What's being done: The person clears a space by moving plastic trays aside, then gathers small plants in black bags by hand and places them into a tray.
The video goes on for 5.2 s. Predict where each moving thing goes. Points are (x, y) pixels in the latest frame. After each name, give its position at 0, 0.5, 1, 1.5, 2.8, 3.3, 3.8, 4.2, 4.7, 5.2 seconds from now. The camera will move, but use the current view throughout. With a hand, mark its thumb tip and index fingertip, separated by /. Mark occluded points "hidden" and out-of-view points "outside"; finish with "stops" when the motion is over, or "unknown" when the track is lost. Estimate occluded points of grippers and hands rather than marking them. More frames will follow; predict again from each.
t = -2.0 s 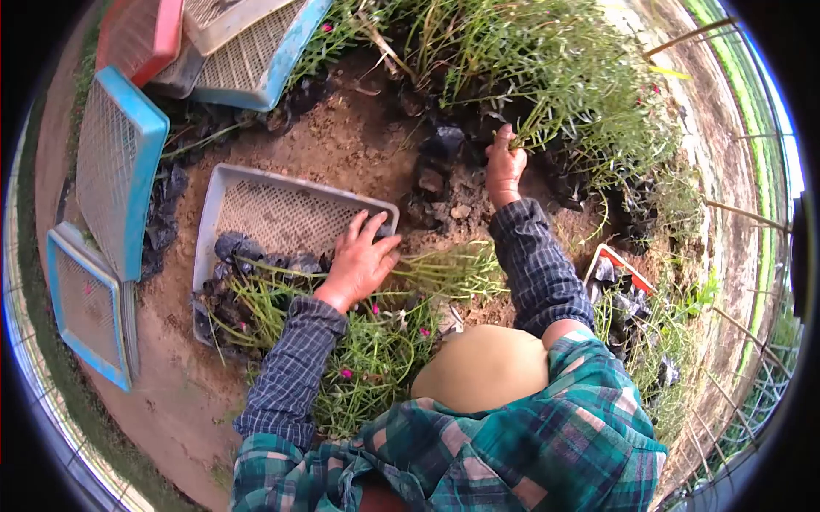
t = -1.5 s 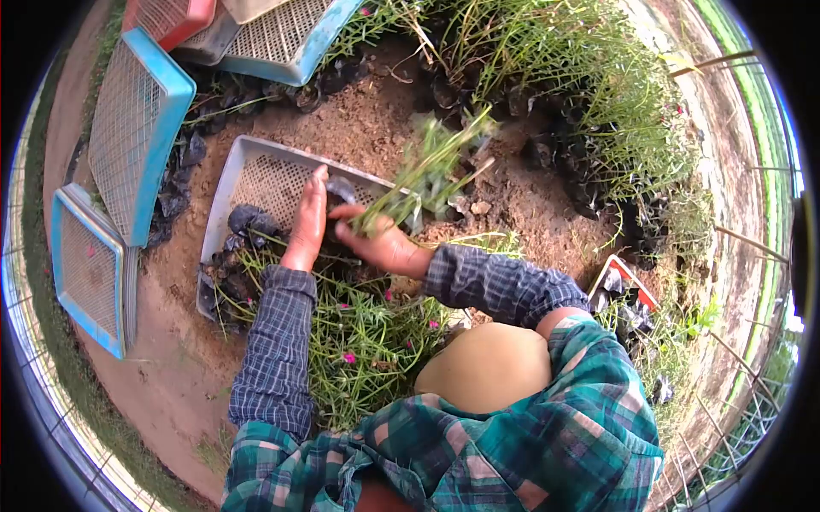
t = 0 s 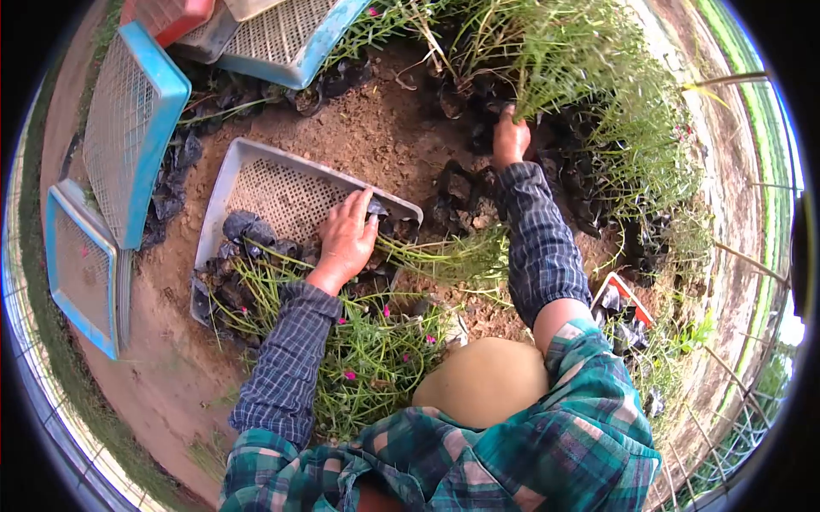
long-stemmed plant in black bag: (521, 109) (456, 132) (332, 220) (340, 214) stops
bushy flowering plant in black bag: (459, 84) (459, 84) (459, 84) (459, 84) (483, 89) (481, 113) (269, 152) (281, 231) (301, 216) (268, 226)
long pale grass weed: (429, 41) (429, 41) (429, 41) (429, 41) (433, 42) (434, 54) (353, 63) (327, 108) (285, 100) (165, 205)
left hand: (373, 219)/(367, 189) (312, 193)/(339, 186) (323, 190)/(320, 176) (332, 196)/(327, 178) (334, 198)/(327, 178) (322, 190)/(322, 181) (218, 192)/(230, 181) (277, 207)/(269, 175) (259, 172)/(267, 173) (196, 244)/(200, 226)
right hand: (509, 103)/(505, 116) (441, 109)/(432, 127) (396, 197)/(380, 176) (532, 99)/(534, 106) (475, 89)/(477, 92) (464, 120)/(467, 123) (275, 170)/(277, 163) (301, 224)/(292, 223) (298, 223)/(297, 222) (285, 220)/(285, 217)

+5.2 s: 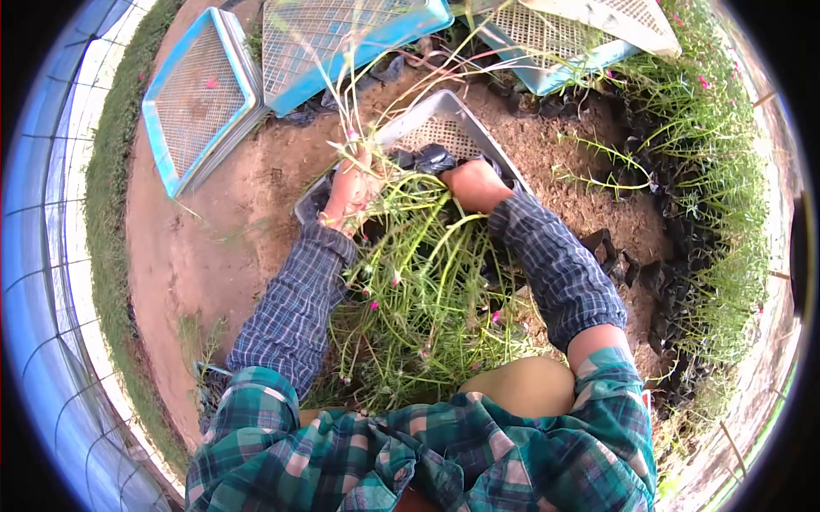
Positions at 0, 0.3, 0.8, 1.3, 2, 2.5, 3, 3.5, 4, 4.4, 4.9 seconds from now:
bushy flowering plant in black bag: (433, 182) (431, 181) (426, 179) (436, 183) (483, 187) stops
long pale grass weed: (365, 96) (371, 106) (358, 93) (283, 149) (223, 209) stops
leafy plant in black bag: hidden hidden hidden hidden (680, 319) (681, 323) (673, 333) (637, 219) (490, 162) (483, 157) (485, 157)
sparse plant in black bag: (641, 179) (641, 179) (641, 179) (641, 179) (641, 179) (641, 179) (641, 179) (641, 179) (641, 179) (641, 179) (661, 191)
left hand: (368, 150)/(378, 138) (390, 168)/(398, 160) (372, 180)/(385, 186) (194, 188)/(177, 177) (479, 176)/(480, 156) (482, 178)/(485, 154) (485, 180)/(487, 155) (480, 174)/(480, 159) (473, 132)/(470, 123) (471, 153)/(475, 128) (469, 152)/(474, 128)
right hand: (456, 187)/(454, 185) (453, 173)/(434, 159) (444, 173)/(441, 169) (439, 180)/(444, 178) (664, 319)/(668, 333) (672, 315)/(674, 321) (658, 333)/(669, 331) (616, 203)/(613, 202) (489, 191)/(476, 165) (642, 193)/(651, 177) (653, 198)/(661, 201)

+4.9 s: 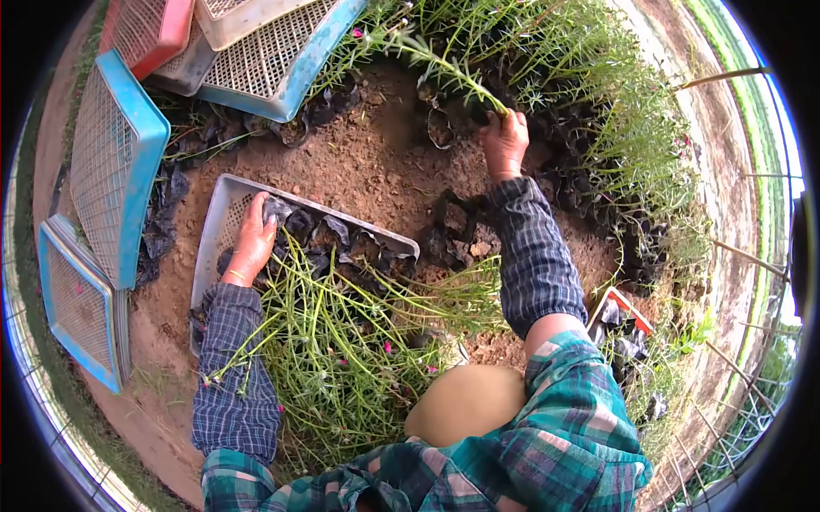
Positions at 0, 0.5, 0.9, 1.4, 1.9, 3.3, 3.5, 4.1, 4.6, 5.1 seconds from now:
sparse plant in black bag: (489, 105) (482, 226) hidden hidden hidden hidden hidden hidden hidden hidden
pink-flowered plant in black bag: hidden (429, 61) (439, 52) (455, 105) (226, 214) (248, 212) stops
leafy plant in black bag: hidden hidden hidden hidden hidden (432, 64) (434, 72) (444, 78) (348, 113) (222, 249)
left hand: (272, 217)/(263, 192) (272, 218)/(263, 193) (271, 218)/(262, 192) (275, 222)/(267, 196) (178, 209)/(203, 197) (214, 238)/(226, 230) (216, 235)/(225, 230) (304, 257)/(300, 235) (226, 268)/(219, 257) (194, 267)/(190, 260)
right hand: (486, 118)/(496, 114) (451, 240)/(446, 243) (422, 61)/(444, 63) (463, 86)/(451, 99) (215, 208)/(221, 204) (419, 67)/(429, 63) (418, 72)/(425, 64) (446, 69)/(447, 67) (327, 105)/(329, 113) (242, 247)/(225, 250)

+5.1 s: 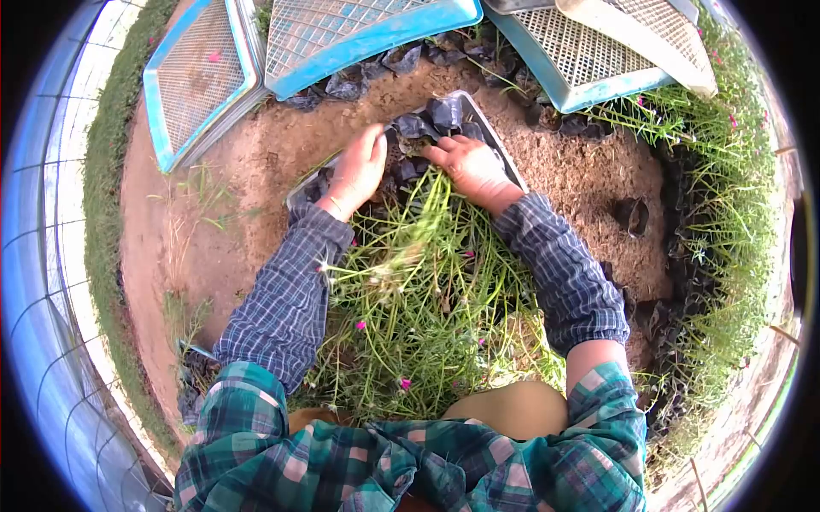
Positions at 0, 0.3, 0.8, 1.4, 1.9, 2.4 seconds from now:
leafy plant in black bag: (420, 147) (459, 151) (461, 127) (461, 127) (461, 127) hidden
small plant in black bag: hidden hidden (686, 241) (686, 241) (682, 225) (654, 228)
left hand: (384, 138)/(380, 127) (451, 123)/(455, 103) (456, 136)/(448, 106) (456, 137)/(448, 105) (457, 138)/(447, 105) (378, 95)/(399, 98)
right hand: (446, 164)/(429, 152) (467, 182)/(452, 157) (660, 239)/(671, 239) (679, 244)/(700, 246) (670, 232)/(675, 229) (638, 237)/(645, 234)

